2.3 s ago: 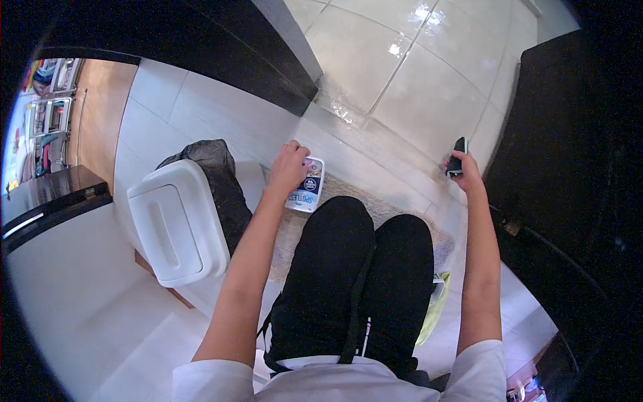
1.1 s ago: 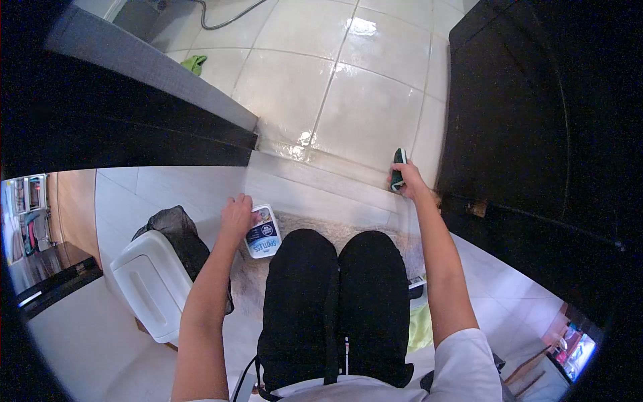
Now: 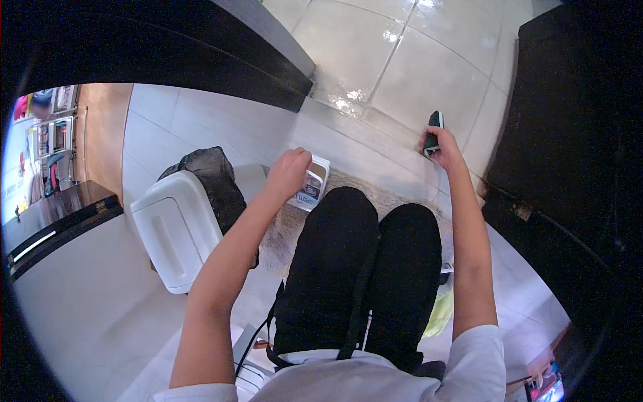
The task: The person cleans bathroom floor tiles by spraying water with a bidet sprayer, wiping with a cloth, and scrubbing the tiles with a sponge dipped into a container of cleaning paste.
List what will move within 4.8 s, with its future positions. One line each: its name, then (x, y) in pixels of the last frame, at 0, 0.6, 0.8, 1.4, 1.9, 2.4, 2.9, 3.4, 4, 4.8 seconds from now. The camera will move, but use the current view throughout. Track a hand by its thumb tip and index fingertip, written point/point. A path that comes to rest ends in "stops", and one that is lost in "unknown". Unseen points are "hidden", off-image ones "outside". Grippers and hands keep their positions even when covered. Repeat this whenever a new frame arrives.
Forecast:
green scouring sponge: (433, 134) (419, 129) (423, 129) (378, 131) (296, 182) (375, 111) (363, 95) (404, 78) (388, 86) (364, 99)
Spotless labeled tub lid: (309, 185) (311, 182) (310, 183) (298, 193) (276, 219) (323, 171) (380, 155) stops
left hand: (304, 167)/(304, 164) (296, 163)/(308, 146) (298, 162)/(306, 150) (286, 181)/(287, 174) (261, 218)/(263, 210) (302, 148)/(305, 143) (355, 124)/(305, 112) (364, 131)/(308, 112) stops
right hand: (428, 127)/(430, 126) (418, 121)/(411, 126) (421, 121)/(415, 126) (384, 118)/(372, 124) (301, 196)/(299, 194) (374, 119)/(367, 104) (370, 104)/(359, 99) (395, 96)/(389, 89) (397, 79)/(392, 73) (366, 106)/(362, 102)

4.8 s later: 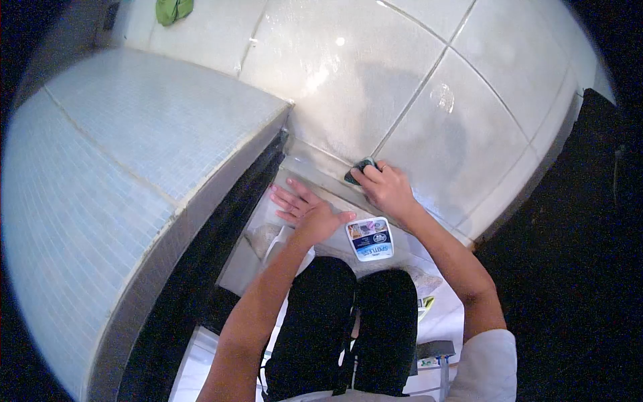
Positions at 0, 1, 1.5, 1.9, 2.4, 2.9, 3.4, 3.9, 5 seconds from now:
green scouring sponge: (362, 172) (332, 172) (348, 162) (303, 120) (303, 157) (294, 150) (367, 185) (364, 187) (394, 110)
right hand: (363, 185)/(358, 176) (337, 182)/(330, 173) (358, 167)/(347, 159) (304, 144)/(297, 137) (308, 166)/(298, 159) (301, 165)/(297, 158) (376, 195)/(366, 188) (365, 197)/(362, 192) (397, 116)/(392, 107)

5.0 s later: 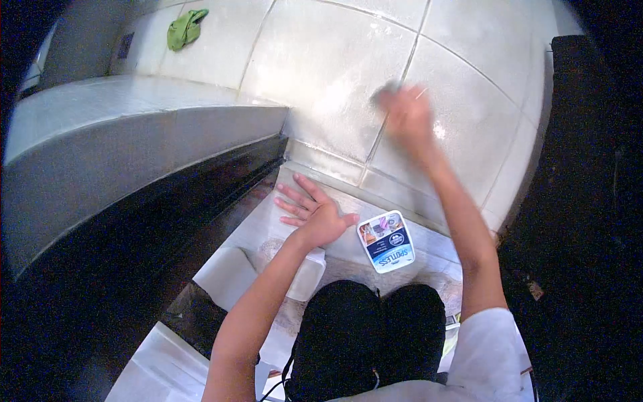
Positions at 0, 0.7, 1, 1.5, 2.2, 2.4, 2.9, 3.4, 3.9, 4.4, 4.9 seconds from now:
green scouring sponge: (388, 98) (470, 113) (478, 190) (357, 281) (305, 288) (359, 264) (524, 87) (487, 57) (512, 84) (480, 63) (485, 51)
white tub of cleaning paste: (303, 274) (303, 274) (303, 274) (302, 263) (312, 262) (306, 261) (322, 260) stops
left hand: (360, 216)/(293, 179) (348, 219)/(298, 171) (291, 231)/(285, 202) (270, 268)/(270, 257) (280, 269)/(285, 255) (276, 264)/(279, 250) (411, 138)/(374, 76) (404, 149)/(359, 87) (402, 148)/(358, 92) unknown
right hand: (391, 104)/(386, 96) (463, 113)/(457, 109) (489, 198)/(473, 181) (353, 296)/(360, 262) (316, 293)/(305, 277) (361, 273)/(351, 247) (520, 95)/(528, 74) (485, 80)/(474, 56) (495, 85)/(506, 75) (469, 71)/(476, 55) (477, 64)/(477, 45)

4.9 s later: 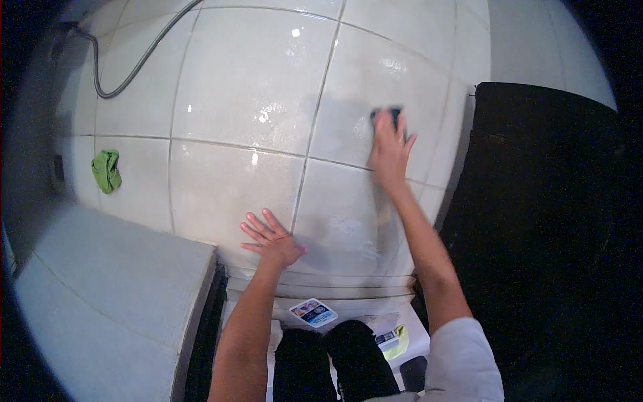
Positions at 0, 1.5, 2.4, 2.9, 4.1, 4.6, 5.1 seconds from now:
green scouring sponge: (387, 121) (383, 121) (398, 87) (388, 44) (289, 90) (353, 230) (257, 193)
left hand: (308, 251)/(259, 212) (308, 249)/(260, 210) (308, 249)/(258, 211) (309, 250)/(259, 213) (308, 250)/(258, 211) (313, 248)/(278, 212) (274, 195)/(259, 173)
right hand: (377, 141)/(375, 117) (373, 149)/(365, 124) (347, 90)/(396, 78) (343, 43)/(383, 30) (271, 128)/(277, 87) (342, 241)/(367, 214) (402, 241)/(424, 229)

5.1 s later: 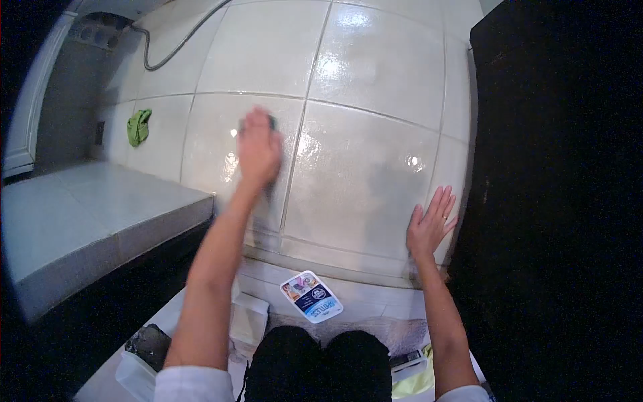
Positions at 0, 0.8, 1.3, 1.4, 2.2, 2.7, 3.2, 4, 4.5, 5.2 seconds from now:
green scouring sponge: (258, 129) (294, 145) (276, 114) (280, 159) (215, 129) (180, 165) (287, 92) (286, 134) (278, 103) (301, 192)
left hand: (275, 133)/(262, 109) (306, 159)/(305, 133) (291, 121)/(287, 96) (290, 171)/(288, 143) (230, 118)/(210, 112) (187, 152)/(176, 162) (295, 105)/(296, 88) (291, 143)/(293, 127) (286, 115)/(288, 100) (313, 206)/(318, 191)

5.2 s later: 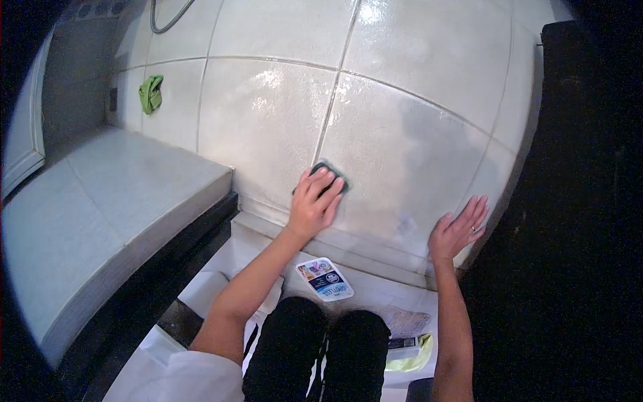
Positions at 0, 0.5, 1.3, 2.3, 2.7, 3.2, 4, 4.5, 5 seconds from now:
green scouring sponge: (323, 182) (397, 98) (440, 159) (285, 215) (290, 181) (433, 239) (304, 308) (296, 290) (378, 227)
white tub of cleaning paste: (268, 293) (268, 293) (268, 293) (268, 293) (268, 293) (261, 290) (273, 294) (295, 286) (258, 269)
left hand: (336, 194)/(343, 180) (412, 117)/(416, 95) (433, 186)/(457, 168) (260, 207)/(257, 186) (241, 304)/(232, 293) (242, 300)/(241, 287) (255, 307)/(245, 292) (271, 299)/(264, 282) (240, 285)/(235, 270)
right hand: (451, 214)/(477, 196) (451, 214)/(477, 197) (450, 215)/(476, 195) (321, 248)/(335, 224) (283, 196)/(295, 181) (446, 221)/(431, 224) (303, 312)/(310, 298) (307, 299)/(307, 289) (367, 236)/(373, 213)

